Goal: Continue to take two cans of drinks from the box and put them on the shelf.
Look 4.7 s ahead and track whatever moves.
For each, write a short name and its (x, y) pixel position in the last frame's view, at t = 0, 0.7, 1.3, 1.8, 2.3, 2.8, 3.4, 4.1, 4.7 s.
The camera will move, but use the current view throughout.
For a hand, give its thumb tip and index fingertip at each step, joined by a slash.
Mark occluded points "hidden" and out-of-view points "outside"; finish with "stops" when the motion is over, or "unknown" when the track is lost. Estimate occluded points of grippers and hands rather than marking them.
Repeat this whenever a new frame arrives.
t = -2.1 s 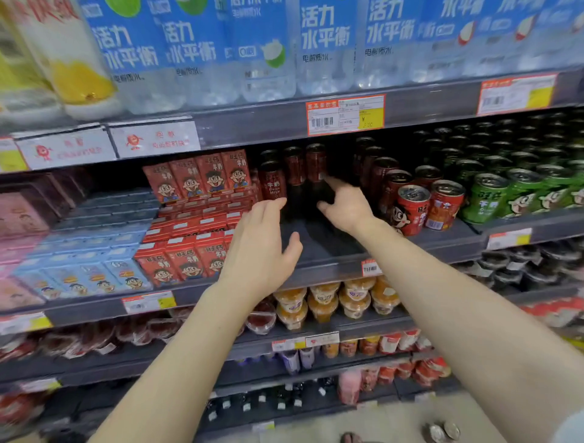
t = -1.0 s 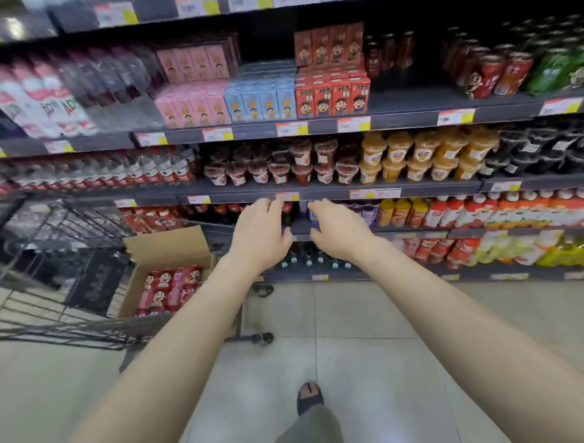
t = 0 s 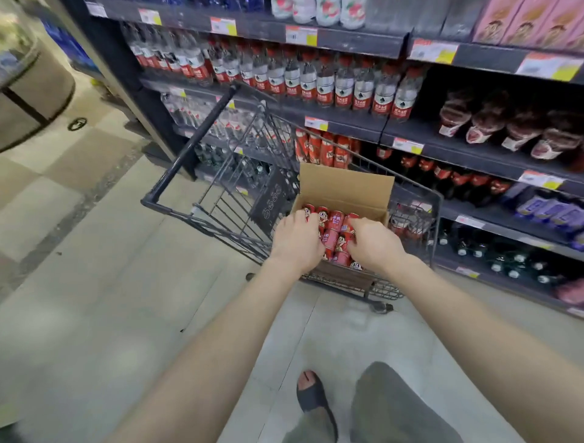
red milk drink can: hidden (352, 198) (350, 223) (357, 224) (360, 210) (407, 144) outside outside outside
red milk drink can: (335, 221) (335, 221) (335, 221) (340, 223) (335, 201) (376, 138) outside outside outside
left hand: (316, 239)/(310, 225) (333, 204)/(321, 198) (339, 220)/(328, 215) (347, 227)/(331, 223) (344, 207)/(330, 200) (386, 153)/(369, 134) outside outside outside
right hand: (353, 238)/(350, 234) (359, 201)/(364, 205) (345, 217)/(356, 223) (348, 219)/(359, 221) (352, 207)/(365, 205) (396, 142)/(418, 131) outside outside outside

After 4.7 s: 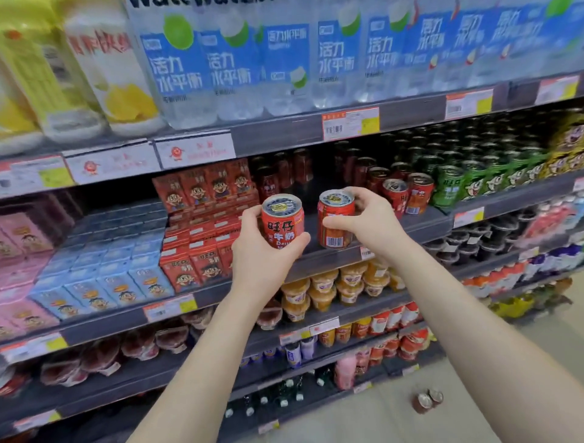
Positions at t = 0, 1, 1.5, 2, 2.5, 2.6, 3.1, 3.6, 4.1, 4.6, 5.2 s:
red milk drink can: (335, 219) (330, 172) (327, 165) (324, 162) stops
red milk drink can: (283, 220) (316, 202) (315, 200) (313, 199) (312, 197) (313, 199) (315, 197) (317, 194) (313, 186) (296, 183) (292, 181)
left hand: (307, 237)/(272, 207) (335, 209)/(300, 193) (334, 206)/(300, 193) (331, 203)/(300, 191) (330, 203)/(299, 191) (331, 203)/(300, 192) (332, 203)/(302, 191) (335, 199)/(304, 188) (319, 201)/(294, 182) (308, 209)/(291, 189) (302, 209)/(287, 189)
right hand: (324, 221)/(338, 192) (318, 178)/(334, 170) (322, 173)/(335, 168) (322, 173)/(332, 169) (325, 170)/(326, 171) (326, 170)/(327, 172) (328, 170)/(331, 168) (320, 167)/(324, 163) (306, 200)/(310, 179) (290, 192)/(297, 177) (288, 189)/(295, 181)

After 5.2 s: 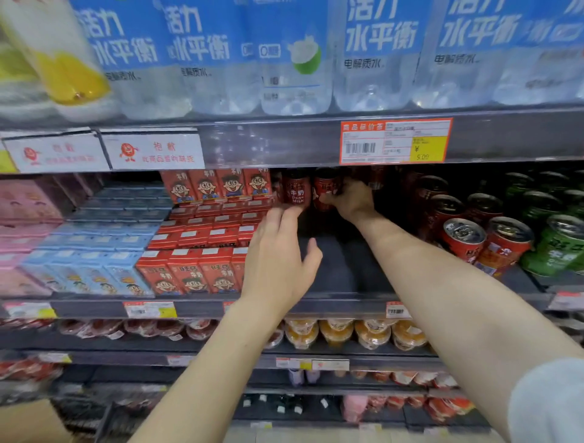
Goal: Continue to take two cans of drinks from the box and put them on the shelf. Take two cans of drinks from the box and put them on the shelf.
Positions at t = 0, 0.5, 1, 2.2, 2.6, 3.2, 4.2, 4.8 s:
left hand: (311, 240)/(299, 209) (296, 246)/(284, 209) (306, 242)/(289, 207) (140, 385)/(137, 333) outside outside outside outside
right hand: (318, 199)/(331, 189) (318, 197)/(331, 186) (319, 196)/(329, 187) (214, 385)/(217, 346) outside outside outside outside

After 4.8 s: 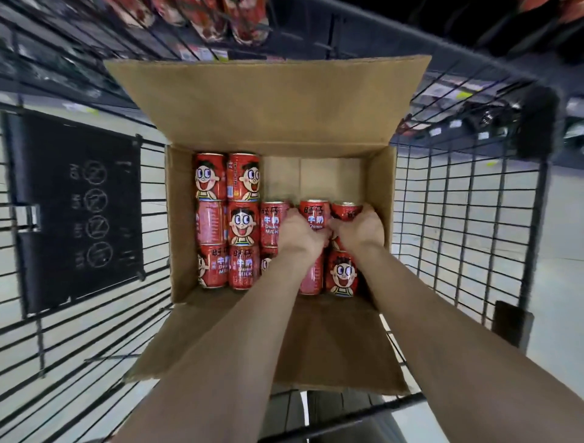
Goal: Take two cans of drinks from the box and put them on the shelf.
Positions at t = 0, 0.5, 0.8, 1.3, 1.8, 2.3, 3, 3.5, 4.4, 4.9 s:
red milk drink can: (345, 222) (348, 215) (427, 203) hidden hidden hidden hidden hidden hidden hidden
red milk drink can: (315, 218) (293, 206) (249, 172) hidden hidden hidden hidden hidden hidden hidden
left hand: (331, 228)/(301, 220) (323, 226)/(288, 206) (311, 242)/(228, 153) unknown
right hand: (329, 219)/(352, 213) (327, 208)/(352, 195) (371, 191)/(437, 129) unknown

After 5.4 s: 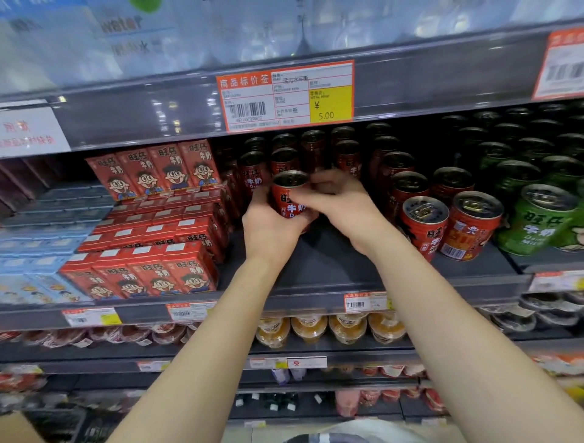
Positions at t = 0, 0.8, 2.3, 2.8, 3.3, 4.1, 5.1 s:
red milk drink can: (291, 195) (321, 179) (316, 167) stops
left hand: (312, 213)/(283, 191) (299, 211)/(279, 190) (283, 232)/(270, 199) (222, 282)/(219, 232) outside outside outside
right hand: (293, 191)/(305, 181) (309, 187)/(336, 169) (311, 186)/(322, 177) (273, 257)/(284, 223) outside outside outside

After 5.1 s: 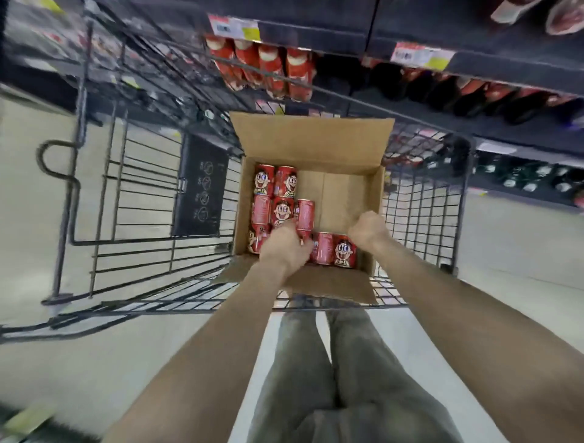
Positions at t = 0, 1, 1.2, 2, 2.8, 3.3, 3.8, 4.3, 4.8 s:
red milk drink can: (345, 252) (349, 248) (341, 243) (508, 175) hidden hidden hidden hidden hidden
red milk drink can: (323, 248) (328, 243) (317, 240) (383, 146) hidden hidden hidden hidden hidden
left hand: (310, 239)/(297, 231) (337, 251)/(316, 238) (326, 248)/(306, 226) (412, 185)/(377, 93) unknown
right hand: (349, 226)/(357, 231) (338, 248)/(352, 241) (329, 240)/(345, 231) (465, 171)/(545, 103) unknown

